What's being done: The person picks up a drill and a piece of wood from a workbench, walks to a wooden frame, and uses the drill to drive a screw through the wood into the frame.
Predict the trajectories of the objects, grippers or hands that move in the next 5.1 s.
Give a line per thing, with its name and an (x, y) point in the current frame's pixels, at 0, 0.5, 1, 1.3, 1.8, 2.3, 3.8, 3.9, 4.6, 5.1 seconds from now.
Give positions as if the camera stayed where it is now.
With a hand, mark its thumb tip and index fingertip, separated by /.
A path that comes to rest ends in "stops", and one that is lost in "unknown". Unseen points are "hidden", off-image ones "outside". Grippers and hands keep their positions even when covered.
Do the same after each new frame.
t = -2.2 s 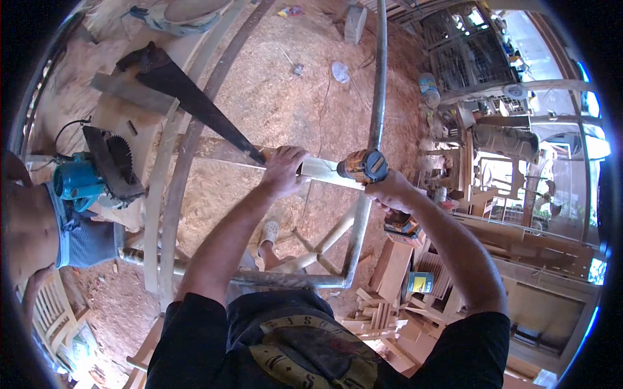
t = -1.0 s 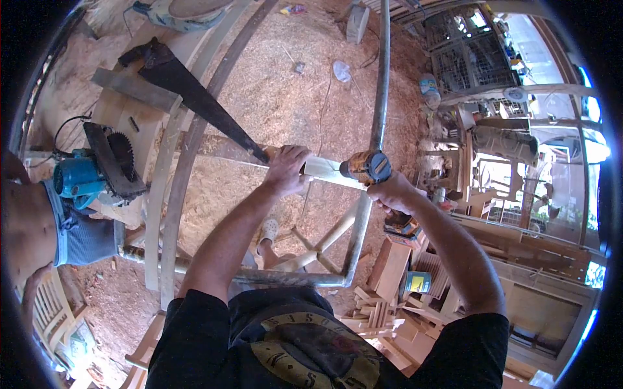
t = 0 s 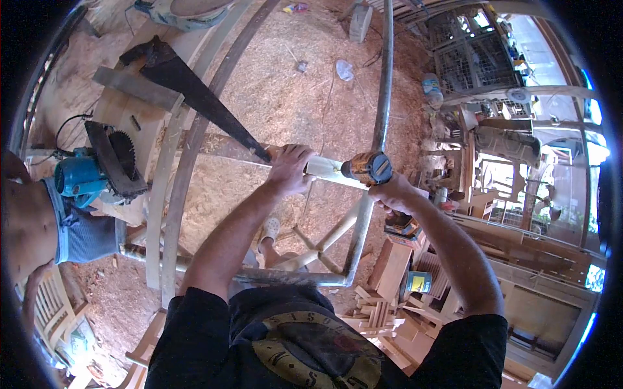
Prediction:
orange and black cordless drill: (372, 170) (371, 170) (370, 170) (369, 170) (369, 170) (368, 170) (367, 171) (367, 172) (397, 173) (369, 192)
small wooden block: (320, 168) (324, 168) (324, 169) (324, 169) (324, 169) (324, 169) (328, 170) (328, 170) (334, 171) (321, 181)
left hand: (312, 177)/(315, 152) (320, 180)/(321, 153) (320, 180)/(321, 153) (320, 180)/(321, 153) (320, 180)/(321, 153) (319, 180)/(321, 155) (326, 182)/(330, 159) (326, 182)/(331, 159) (324, 181)/(328, 156) (311, 200)/(301, 180)
right hand: (371, 196)/(375, 193) (370, 194)/(374, 192) (368, 193)/(373, 192) (368, 193)/(373, 192) (368, 193)/(373, 192) (367, 193)/(372, 192) (366, 194)/(371, 191) (367, 194)/(371, 191) (393, 198)/(393, 193) (367, 215)/(372, 214)

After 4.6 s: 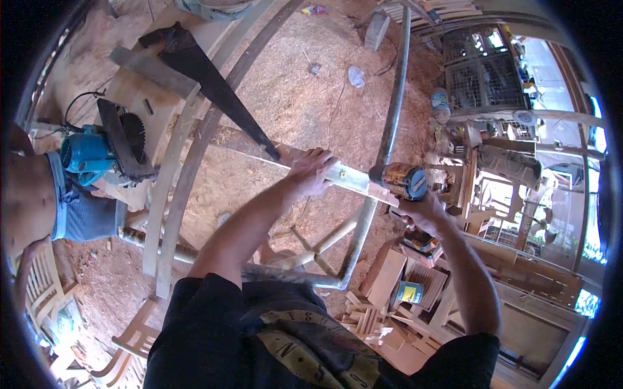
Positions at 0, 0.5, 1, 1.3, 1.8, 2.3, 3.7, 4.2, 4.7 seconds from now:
orange and black cordless drill: (404, 183) (376, 202) (354, 199) (352, 197) (348, 193) (349, 191) (357, 199) (425, 229) (393, 263)
small wooden block: (342, 175) (328, 183) (326, 184) (325, 185) (323, 185) (322, 184) (331, 185) (325, 196) (382, 245)
left hand: (331, 184)/(338, 160) (317, 201)/(308, 181) (318, 206)/(308, 187) (318, 206)/(307, 187) (316, 206)/(307, 190) (316, 204)/(308, 190) (320, 207)/(311, 186) (324, 229)/(306, 212) (369, 292)/(343, 239)
right hand: (397, 206)/(398, 201) (371, 220)/(376, 220) (358, 217)/(365, 216) (357, 217)/(364, 214) (356, 211)/(362, 208) (358, 212)/(361, 201) (366, 217)/(368, 212) (408, 235)/(415, 224) (373, 269)/(376, 262)

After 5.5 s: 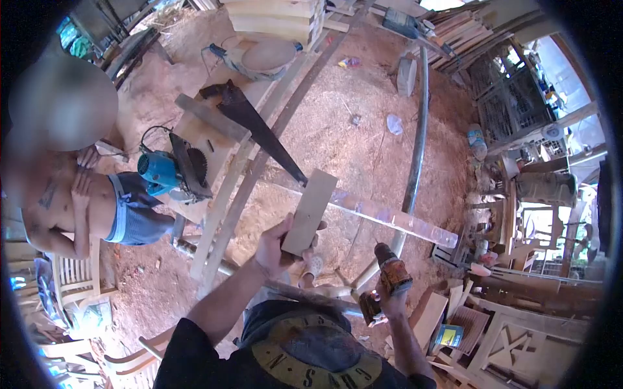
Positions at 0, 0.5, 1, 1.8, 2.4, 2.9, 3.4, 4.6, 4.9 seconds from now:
orange and black cordless drill: (391, 275) (391, 261) (311, 181) (224, 125) (204, 119) stops
small wooden block: (310, 213) (301, 225) (248, 263) (202, 282) (197, 267) (218, 268) (213, 334) (161, 384) (162, 386)
left hand: (287, 212)/(319, 219) (301, 236)/(305, 244) (254, 282)/(250, 285) (205, 301)/(204, 302) (198, 286)/(197, 288) (216, 292)/(212, 281) (215, 348)/(214, 335) (161, 388)/(164, 382) outside/(166, 383)
right hand: (379, 286)/(383, 276) (376, 272)/(383, 262) (298, 202)/(299, 191) (211, 140)/(222, 121) (212, 143)/(214, 125) (219, 272)/(219, 265) (215, 334)/(213, 324) (153, 382)/(155, 377) (154, 387)/(156, 383)

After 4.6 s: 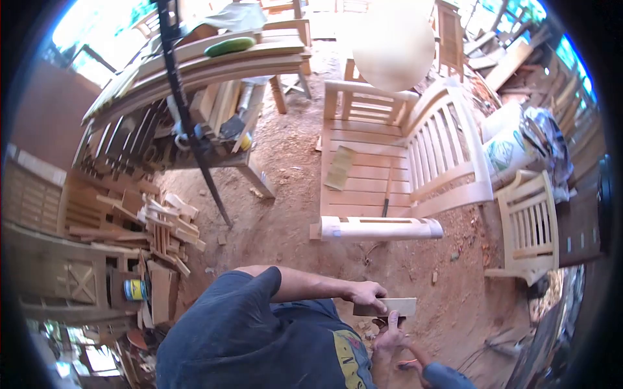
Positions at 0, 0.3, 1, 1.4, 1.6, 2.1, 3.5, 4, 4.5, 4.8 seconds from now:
small wooden block: (386, 307) (384, 308) (388, 328) (397, 333) (403, 333) (420, 337) outside outside outside outside
left hand: (384, 312)/(382, 305) (379, 314)/(379, 309) (385, 336)/(383, 326) (390, 337)/(391, 332) (397, 337)/(398, 330) (410, 337)/(415, 329) outside outside outside outside
right hand: (398, 312)/(398, 305) (395, 311)/(396, 302) (398, 333)/(399, 325) (408, 339)/(407, 332) (413, 340)/(413, 333) (422, 344)/(418, 337) outside outside outside outside

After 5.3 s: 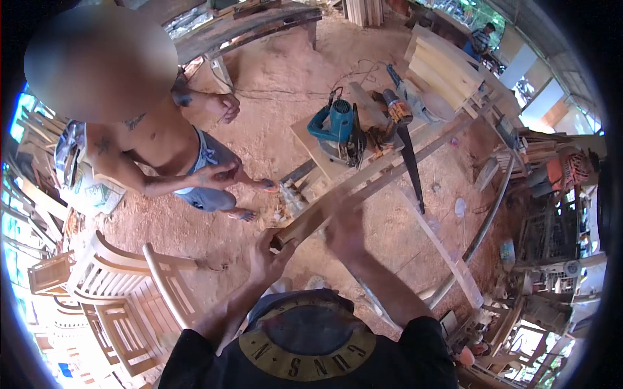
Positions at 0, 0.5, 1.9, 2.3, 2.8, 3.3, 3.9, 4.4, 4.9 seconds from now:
small wooden block: (304, 224) (300, 236) (352, 342) (426, 381) (468, 368) (507, 318) (519, 275) (529, 234) (530, 165)
left hand: (294, 243)/(285, 233) (281, 247)/(278, 242) (376, 336)/(373, 329) (430, 385)/(428, 379) (469, 374)/(466, 366) (511, 321)/(506, 319) (524, 265)/(520, 268) (535, 218)/(528, 223) (535, 159)/(530, 162)
right hand: (328, 228)/(325, 200) (362, 230)/(372, 213) (331, 374)/(329, 374) outside (406, 387)/(408, 384) (458, 367)/(456, 366) (489, 325)/(487, 326) (517, 272)/(516, 272) (520, 253)/(518, 254)

